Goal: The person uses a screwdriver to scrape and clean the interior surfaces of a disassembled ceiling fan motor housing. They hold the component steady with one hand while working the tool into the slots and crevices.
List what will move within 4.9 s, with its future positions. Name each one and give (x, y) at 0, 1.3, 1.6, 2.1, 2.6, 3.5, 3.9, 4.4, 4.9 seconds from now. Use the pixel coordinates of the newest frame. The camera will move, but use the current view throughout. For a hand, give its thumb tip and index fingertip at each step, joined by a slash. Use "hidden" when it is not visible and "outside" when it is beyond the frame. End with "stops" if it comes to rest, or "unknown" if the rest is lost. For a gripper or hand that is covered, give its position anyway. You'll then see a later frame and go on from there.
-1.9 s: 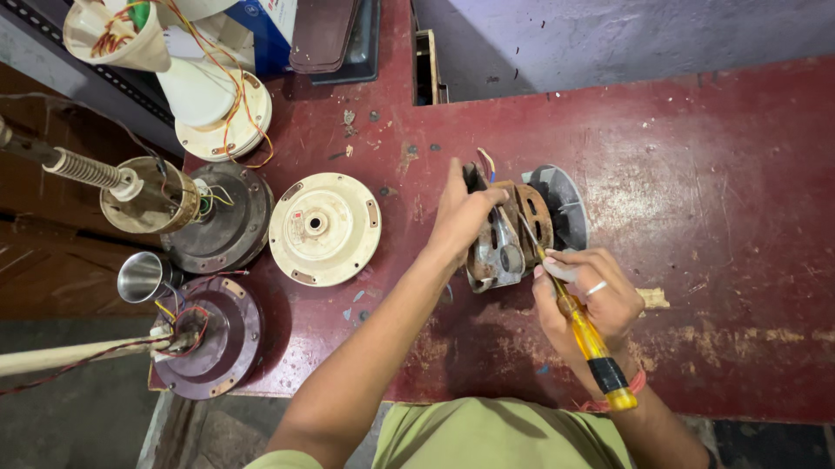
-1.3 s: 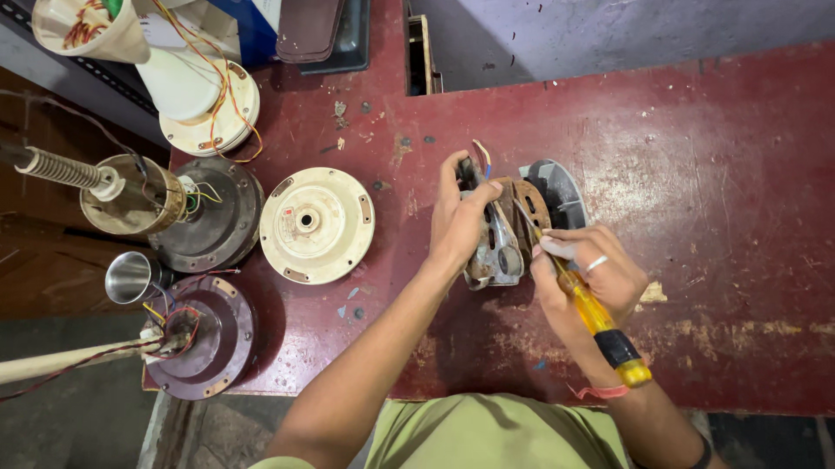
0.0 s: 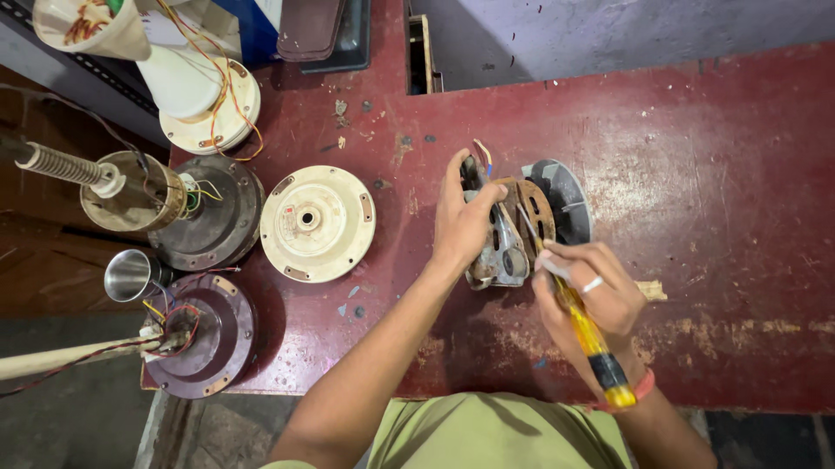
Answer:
yellow-handled screwdriver: (581, 320) (589, 318) (586, 318) (590, 308) (595, 304) (556, 301) (571, 300) (583, 324) (589, 306)
right hand: (539, 261)/(543, 247) (543, 251)/(550, 245) (542, 249)/(553, 246) (550, 249)/(557, 247) (548, 246)/(565, 245) (529, 237)/(540, 248) (536, 238)/(548, 249) (540, 245)/(553, 255) (539, 245)/(552, 246)

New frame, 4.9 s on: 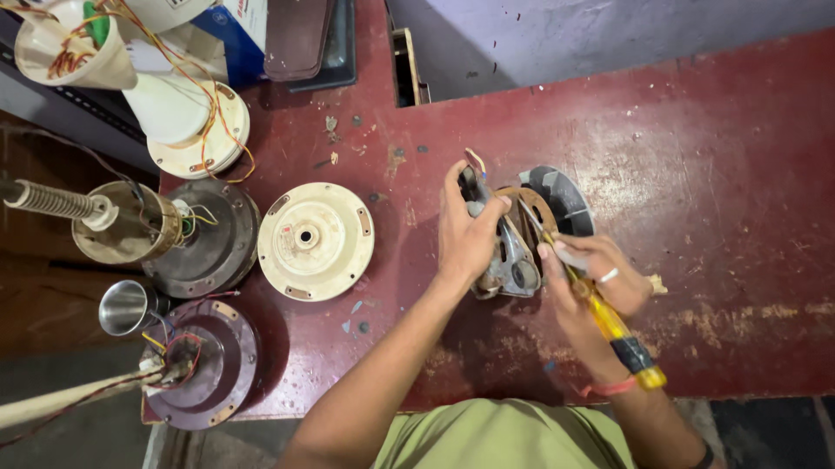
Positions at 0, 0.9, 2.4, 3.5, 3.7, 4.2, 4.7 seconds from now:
yellow-handled screwdriver: (600, 310) (610, 328) (598, 323) (596, 305) (599, 324) (593, 312) (600, 319)

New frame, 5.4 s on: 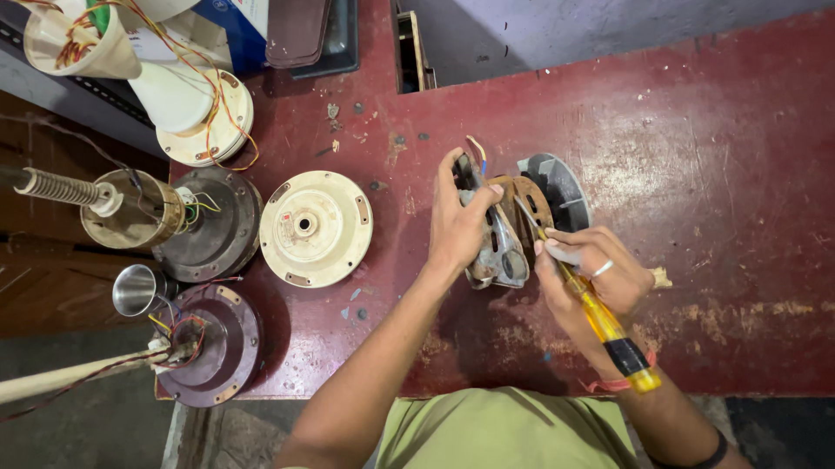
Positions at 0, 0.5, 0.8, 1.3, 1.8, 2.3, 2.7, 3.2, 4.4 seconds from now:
yellow-handled screwdriver: (592, 309) (674, 217) (653, 120) (576, 75) (550, 74) (548, 67) (535, 73) (555, 62) (549, 53)
left hand: (494, 191)/(458, 152) (499, 195)/(459, 152) (498, 190)/(458, 148) (498, 192)/(459, 150) (496, 191)/(458, 149) (493, 188)/(458, 149) (495, 191)/(458, 149) (495, 190)/(457, 148) (470, 166)/(456, 144)
right hand: (541, 251)/(551, 255) (579, 207)/(587, 209) (569, 170)/(578, 160) (536, 135)/(542, 121) (525, 134)/(526, 119) (522, 132)/(523, 121) (518, 132)/(518, 121) (526, 131)/(522, 119) (520, 101)/(522, 101)

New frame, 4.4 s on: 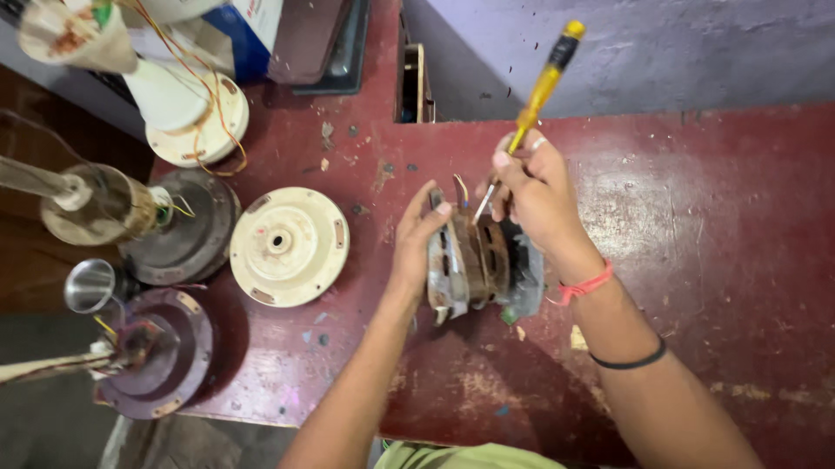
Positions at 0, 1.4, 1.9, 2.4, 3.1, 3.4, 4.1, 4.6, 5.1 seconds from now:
yellow-handled screwdriver: (528, 115) (487, 113) (484, 118) (477, 117) (478, 114) (482, 115) (504, 118) (495, 119) (484, 124)
left hand: (445, 208)/(438, 183) (434, 192)/(455, 193) (430, 195)/(450, 195) (426, 194)/(450, 193) (422, 192)/(448, 192) (425, 191)/(448, 194) (445, 192)/(454, 202) (449, 194)/(455, 206) (451, 198)/(449, 212)
right hand: (496, 155)/(499, 155) (467, 153)/(467, 150) (462, 182)/(464, 151) (456, 182)/(455, 179) (460, 177)/(459, 169) (460, 173)/(462, 168) (472, 176)/(475, 173) (470, 180)/(472, 175) (467, 182)/(467, 179)

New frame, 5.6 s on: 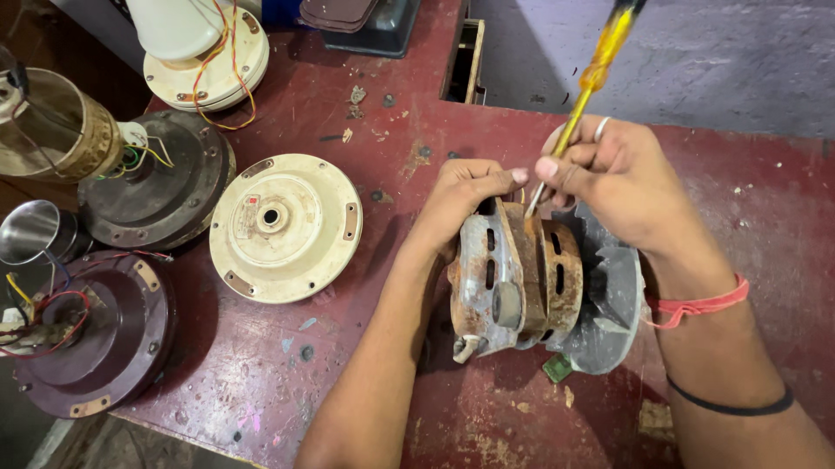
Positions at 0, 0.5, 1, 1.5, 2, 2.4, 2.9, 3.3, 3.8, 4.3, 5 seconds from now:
yellow-handled screwdriver: (594, 78) (600, 75) (608, 73) (614, 69) (602, 69) (609, 68) (610, 65) (601, 71) (598, 69) (662, 63) (646, 79)
left hand: (519, 175)/(505, 201) (518, 165)/(495, 198) (518, 163)/(499, 198) (517, 164)/(502, 197) (518, 162)/(511, 195) (515, 162)/(512, 195) (517, 160)/(500, 196) (514, 157)/(495, 194) (510, 159)/(500, 195) (507, 159)/(506, 195) (500, 153)/(494, 195)
right hand: (542, 161)/(546, 156) (539, 160)/(541, 155) (542, 157)/(543, 153) (544, 156)/(546, 151) (543, 157)/(545, 152) (542, 157)/(541, 150) (544, 158)/(546, 150) (540, 160)/(539, 153) (537, 162)/(540, 155) (572, 127)/(570, 123) (594, 101)/(599, 100)

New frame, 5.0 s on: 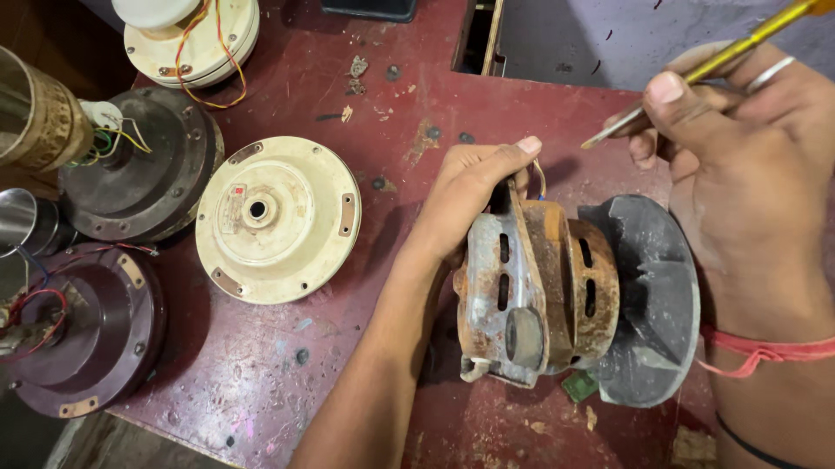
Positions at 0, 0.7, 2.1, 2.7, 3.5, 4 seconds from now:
yellow-handled screwdriver: (744, 46) (645, 53) (646, 56) (621, 63) (660, 45) (650, 30)
left hand: (530, 142)/(519, 193) (533, 150)/(530, 193) (528, 153)/(526, 197) (532, 154)/(536, 195) (532, 158)/(532, 198) (537, 162)/(543, 193)
right hand: (662, 77)/(669, 76) (576, 148)/(577, 138) (567, 149)/(569, 144) (558, 163)/(563, 151) (566, 152)/(570, 142) (557, 178)/(569, 143)

